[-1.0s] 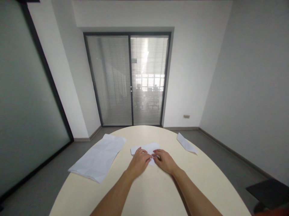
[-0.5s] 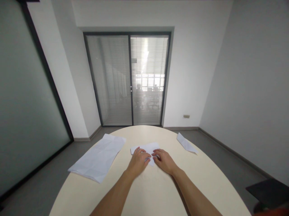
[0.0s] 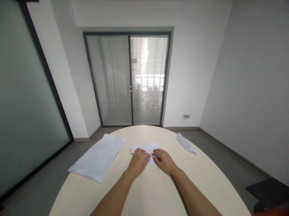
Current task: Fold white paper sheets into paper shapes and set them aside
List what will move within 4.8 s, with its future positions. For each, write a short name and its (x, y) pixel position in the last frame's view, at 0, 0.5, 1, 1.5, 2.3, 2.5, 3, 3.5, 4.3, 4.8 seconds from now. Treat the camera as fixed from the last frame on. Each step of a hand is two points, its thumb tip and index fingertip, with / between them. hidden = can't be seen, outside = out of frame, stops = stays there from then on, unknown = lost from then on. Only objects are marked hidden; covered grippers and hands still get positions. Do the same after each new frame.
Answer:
left hand: (149, 159)/(152, 157) (148, 160)/(151, 154) (149, 161)/(151, 154) (148, 160)/(149, 149) (148, 160)/(149, 149) (147, 160)/(148, 146) (148, 160)/(149, 150) (152, 164)/(151, 156) stops
right hand: (155, 157)/(151, 156) (155, 157)/(152, 155) (155, 157)/(152, 156) (155, 157)/(152, 156) (155, 157)/(152, 155) (155, 157)/(152, 155) (155, 157)/(152, 156) (153, 161)/(151, 154) (158, 153)/(156, 150) (155, 156)/(151, 153)

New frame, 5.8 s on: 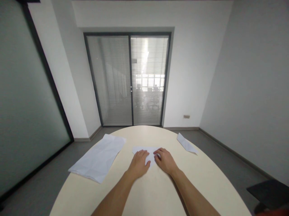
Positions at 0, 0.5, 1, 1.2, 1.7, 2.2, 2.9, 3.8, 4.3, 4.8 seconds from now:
left hand: (149, 161)/(150, 155) (148, 163)/(150, 156) (148, 164)/(153, 155) (148, 164)/(152, 153) (149, 163)/(152, 156) (149, 163)/(152, 156) (149, 163)/(152, 156) (150, 163)/(152, 156) (151, 163)/(155, 162) (149, 163)/(155, 152)
right hand: (156, 155)/(154, 154) (156, 157)/(156, 148) (156, 157)/(155, 148) (157, 156)/(154, 149) (157, 157)/(155, 151) (156, 157)/(154, 150) (156, 157)/(154, 150) (156, 157)/(153, 151) (156, 157)/(152, 152) (156, 157)/(152, 153)

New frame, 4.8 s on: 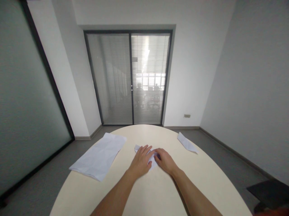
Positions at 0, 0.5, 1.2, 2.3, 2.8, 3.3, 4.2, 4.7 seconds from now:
left hand: (149, 162)/(156, 151) (150, 161)/(154, 153) (150, 161)/(153, 153) (150, 160)/(152, 158) (155, 166)/(154, 156) (153, 163)/(153, 154) (149, 159)/(149, 152) (150, 161)/(151, 154)

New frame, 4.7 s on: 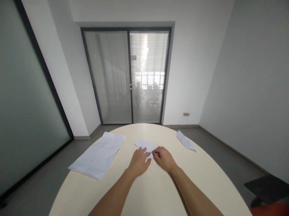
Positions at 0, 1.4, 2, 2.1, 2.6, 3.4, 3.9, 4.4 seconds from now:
left hand: (150, 159)/(151, 153) (150, 159)/(151, 153) (152, 161)/(151, 152) (151, 160)/(151, 152) (149, 157)/(149, 151) (145, 151)/(145, 152) (146, 154)/(147, 151) (145, 150)/(146, 153)

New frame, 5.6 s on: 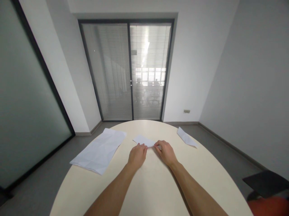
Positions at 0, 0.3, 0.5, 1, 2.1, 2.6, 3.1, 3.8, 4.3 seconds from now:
right hand: (156, 146)/(155, 147) (156, 147)/(154, 147) (156, 147)/(154, 147) (156, 147)/(154, 147) (152, 149)/(150, 151) (153, 149)/(150, 151) (153, 149)/(149, 149) stops

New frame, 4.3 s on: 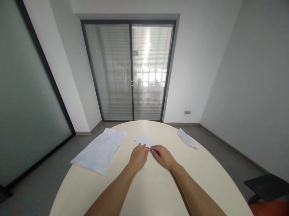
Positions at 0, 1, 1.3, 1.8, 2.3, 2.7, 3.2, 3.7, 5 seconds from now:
left hand: (148, 149)/(150, 149) (146, 148)/(147, 145) (146, 147)/(146, 146) (145, 147)/(145, 148) (145, 146)/(144, 146) stops
right hand: (152, 151)/(149, 150) (156, 145)/(154, 147) (158, 144)/(155, 146) (158, 144)/(156, 145) (159, 143)/(157, 145) (161, 142)/(159, 144) (161, 142)/(159, 143) (162, 142)/(159, 143) (161, 143)/(158, 145)

